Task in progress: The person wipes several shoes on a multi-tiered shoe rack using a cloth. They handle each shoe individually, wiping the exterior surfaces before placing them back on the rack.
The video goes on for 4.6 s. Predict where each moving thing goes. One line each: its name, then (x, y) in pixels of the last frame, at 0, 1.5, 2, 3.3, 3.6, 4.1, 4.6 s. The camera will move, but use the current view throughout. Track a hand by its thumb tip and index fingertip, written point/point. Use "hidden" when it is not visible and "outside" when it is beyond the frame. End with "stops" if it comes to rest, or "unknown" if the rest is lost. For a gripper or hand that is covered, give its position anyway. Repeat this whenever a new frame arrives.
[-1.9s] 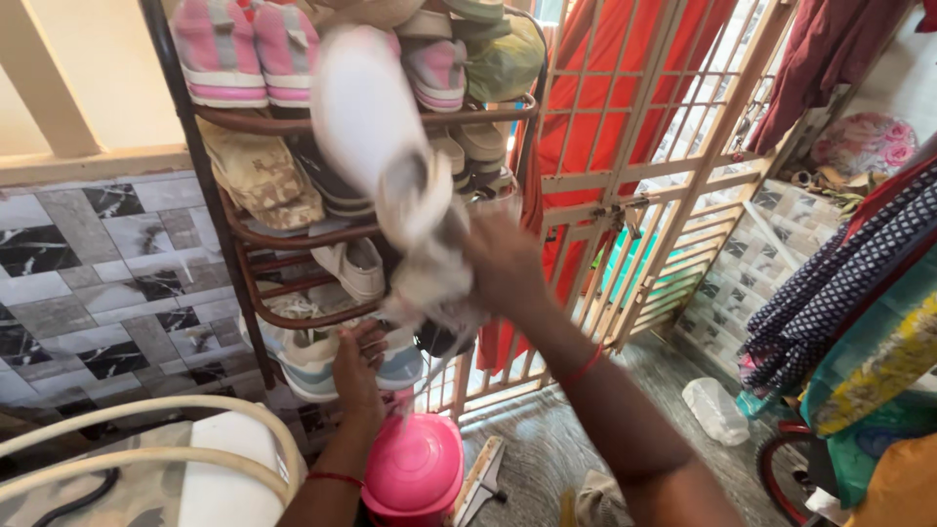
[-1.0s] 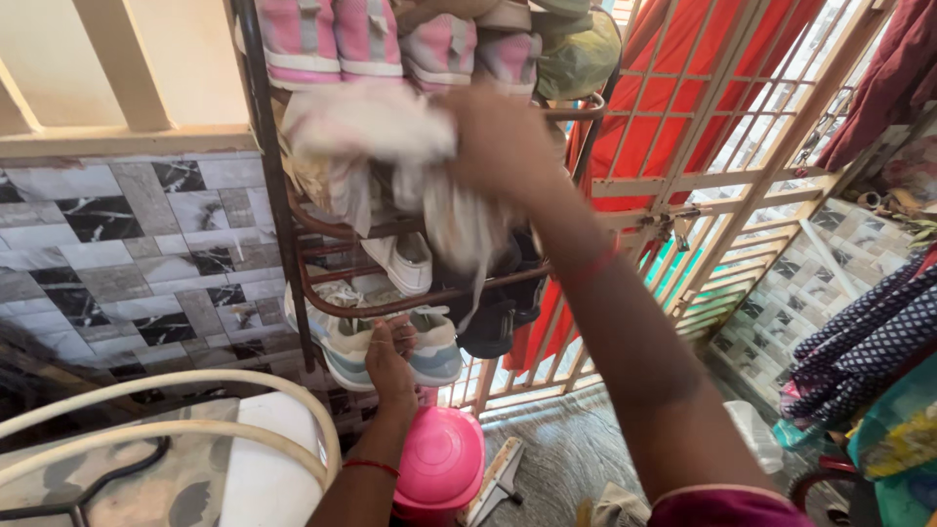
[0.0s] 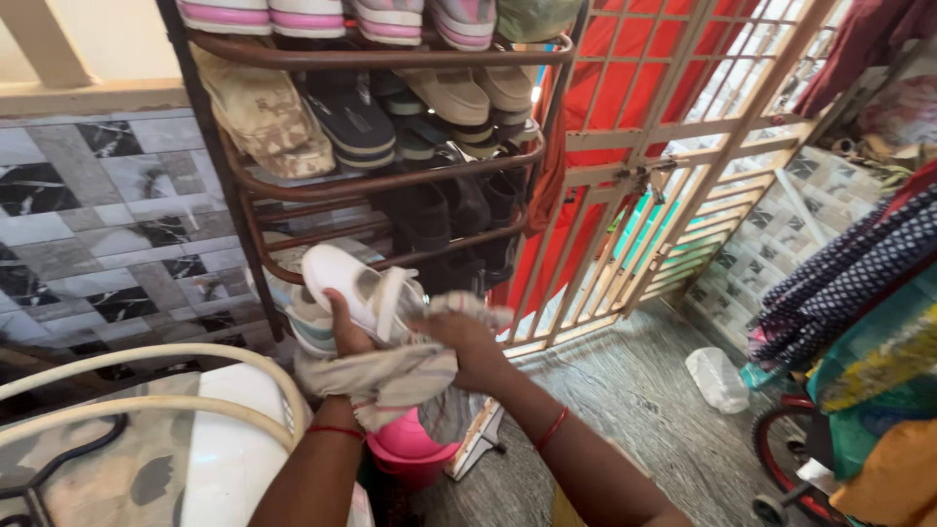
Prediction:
striped off-white cloth: (398, 366) (481, 347) (441, 428) (458, 405) (430, 396) (474, 56) (411, 29)
white strap shoe: (360, 290) (440, 341) (389, 310) (362, 309) (379, 317) outside hidden
left hand: (340, 300)/(378, 287) (409, 322)/(434, 325) (352, 306)/(366, 289) (300, 310)/(327, 284) (312, 308)/(353, 268) (328, 293)/(363, 279) (325, 298)/(358, 285)
right hand: (422, 365)/(410, 318) (479, 320)/(468, 315) (441, 395)/(429, 372) (471, 406)/(465, 380) (459, 384)/(441, 343) (494, 26)/outside (443, 32)/outside

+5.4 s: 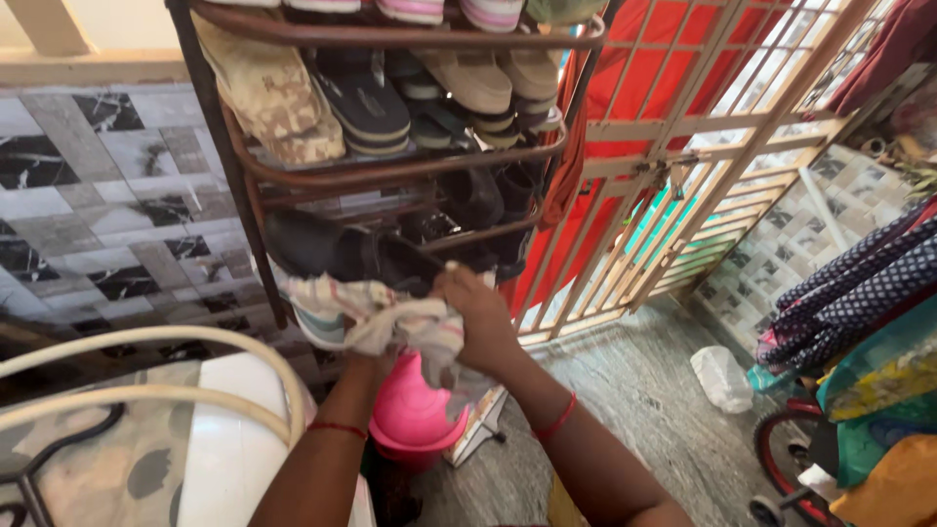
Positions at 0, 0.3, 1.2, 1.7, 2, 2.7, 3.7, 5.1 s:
striped off-white cloth: (392, 322) (427, 358) (437, 243) (433, 246) (454, 314) (371, 210) (367, 270) (346, 268)
black strap shoe: (351, 256) (379, 269) (410, 354) (401, 304) (397, 295) (360, 300) (320, 232) (328, 233)
left hand: (357, 291)/(389, 287) (366, 300)/(392, 290) (395, 305)/(396, 280) (389, 295)/(406, 281) (359, 286)/(386, 274) (324, 285)/(322, 254) (327, 274)/(347, 269) (326, 289)/(340, 273)
right hand: (424, 330)/(433, 300) (448, 365)/(459, 333) (394, 292)/(368, 248) (432, 225)/(418, 218) (442, 303)/(439, 298) (384, 260)/(349, 200) (371, 315)/(335, 287) (346, 318)/(335, 273)

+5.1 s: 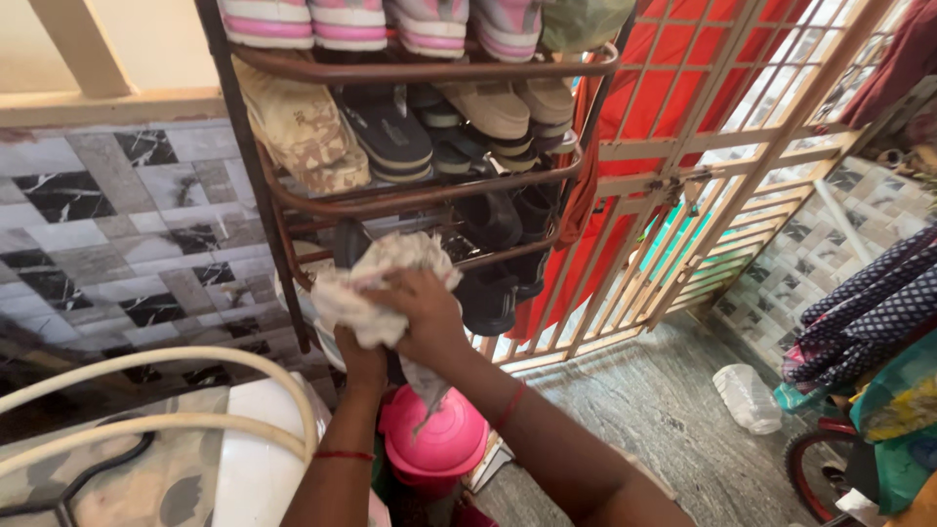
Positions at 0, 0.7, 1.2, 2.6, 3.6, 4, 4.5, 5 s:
striped off-white cloth: (378, 285) (387, 254) (387, 272) (469, 316) (480, 312) (482, 292) (461, 260) (446, 341)
black strap shoe: (356, 252) (393, 330) (389, 346) (343, 304) (333, 315) (436, 326) (422, 330) (389, 306)
left hand: (355, 306)/(367, 291) (380, 300)/(363, 271) (382, 314)/(371, 281) (308, 314)/(314, 287) (295, 340)/(307, 304) (399, 300)/(435, 296) (382, 301)/(420, 296) (335, 301)/(382, 279)
right hand: (377, 334)/(367, 291) (397, 293)/(380, 248) (405, 305)/(372, 268) (463, 363)/(476, 333) (505, 321)/(513, 303) (488, 311)/(502, 284) (461, 289)/(461, 274) (455, 370)/(456, 343)

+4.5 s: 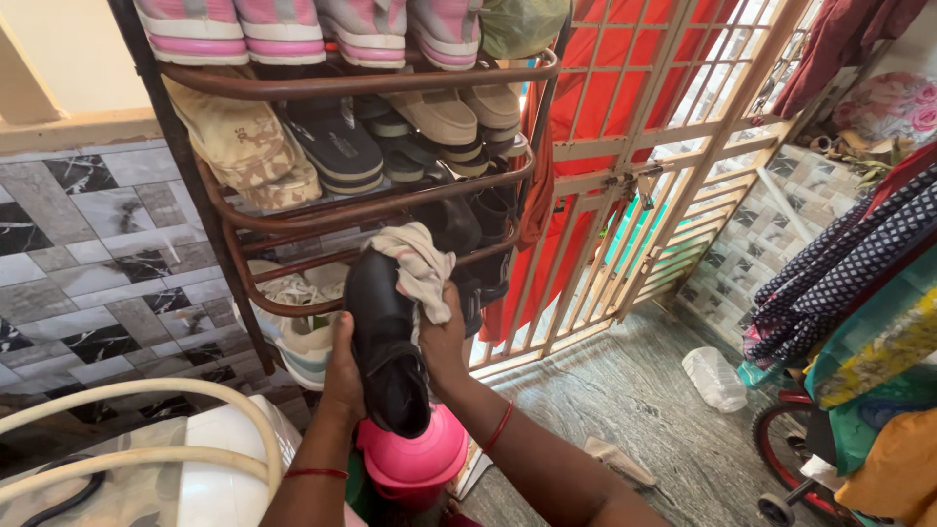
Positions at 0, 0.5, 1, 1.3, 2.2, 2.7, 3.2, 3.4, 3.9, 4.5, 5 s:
striped off-white cloth: (419, 266) (412, 349) (452, 323) (479, 323) (351, 276) (373, 306) (417, 309) (439, 279) (345, 293) (330, 287) (349, 264)
black strap shoe: (385, 340) (350, 318) (335, 340) (353, 343) (380, 372) (312, 294) (334, 304) (337, 305) (290, 272) (317, 336) (330, 332)
left hand: (342, 313)/(381, 306) (292, 317)/(341, 292) (287, 334)/(316, 311) (291, 330)/(313, 309) (330, 346)/(335, 321) (317, 332)/(329, 312) (277, 292)/(295, 274) (279, 293)/(293, 278) (264, 283)/(330, 272) (274, 286)/(303, 284) (274, 276)/(305, 277)
right hand: (421, 295)/(420, 280) (422, 376)/(422, 349) (483, 348)/(479, 326) (507, 329)/(504, 311) (345, 310)/(312, 263) (377, 341)/(350, 317) (427, 362)/(402, 350) (434, 307)/(440, 261) (342, 349)/(305, 325) (329, 307)/(292, 291) (347, 282)/(308, 254)

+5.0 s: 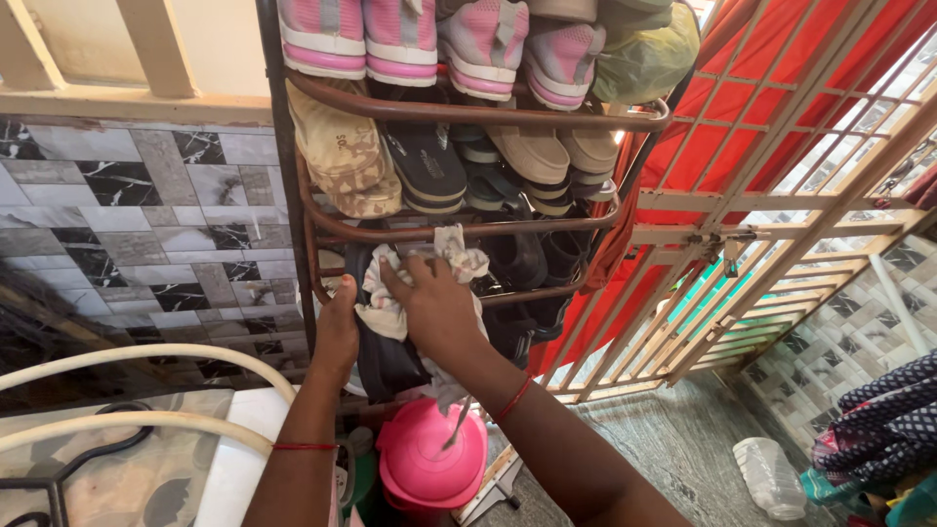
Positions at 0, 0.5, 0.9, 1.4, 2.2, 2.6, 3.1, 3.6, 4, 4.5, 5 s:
striped off-white cloth: (417, 285) (424, 295) (461, 316) (441, 326) (442, 357) (519, 432) (533, 416) (605, 421) (581, 388) (563, 404) (514, 316)
black strap shoe: (384, 344) (375, 342) (381, 323) (375, 320) (376, 313) (491, 339) (511, 321) (698, 311) (602, 287) (543, 317) (423, 319)
left hand: (345, 280)/(371, 284) (347, 282)/(382, 289) (340, 280)/(373, 284) (328, 277)/(368, 282) (309, 275)/(355, 263) (322, 276)/(371, 275) (399, 311)/(394, 308) (413, 325)/(391, 314) (414, 324)/(391, 313) (393, 297)/(396, 304) (404, 302)/(372, 276)
right hand: (411, 304)/(381, 269) (408, 326)/(371, 302) (460, 288)/(456, 245) (443, 292)/(423, 269) (433, 396)/(427, 363) (521, 385)/(519, 355) (518, 459)/(508, 428) (582, 413)/(577, 388) (578, 377)/(578, 361) (549, 390)/(550, 378) (469, 357)/(467, 354)

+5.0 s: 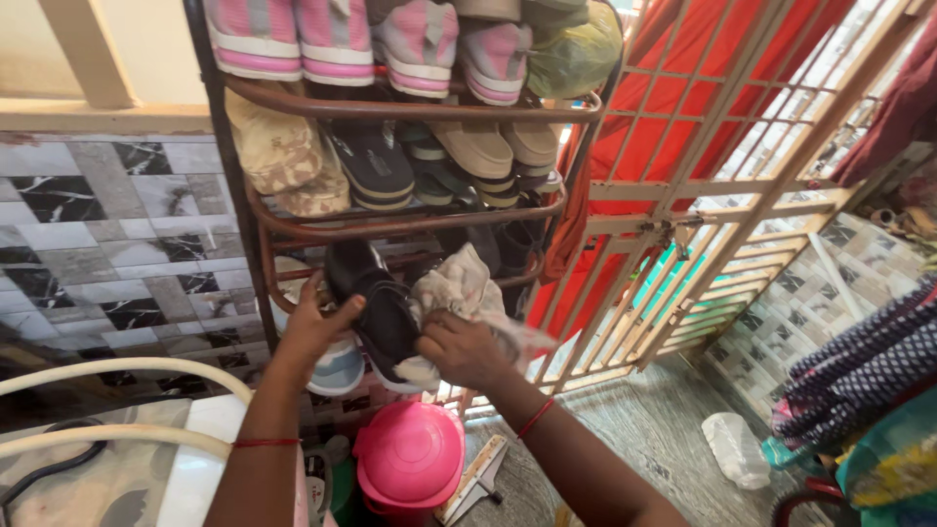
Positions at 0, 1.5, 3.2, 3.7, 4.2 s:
striped off-white cloth: (466, 300) (411, 268) (576, 274) (603, 177) (635, 65)
black strap shoe: (378, 310) (374, 308) (484, 236) hidden hidden
left hand: (357, 295)/(326, 273) (365, 292)/(348, 289) (367, 305)/(345, 297) (371, 318)/(351, 299) (372, 320)/(351, 300)
right hand: (425, 343)/(422, 341) (420, 259)/(425, 255) (553, 289)/(559, 269) unknown

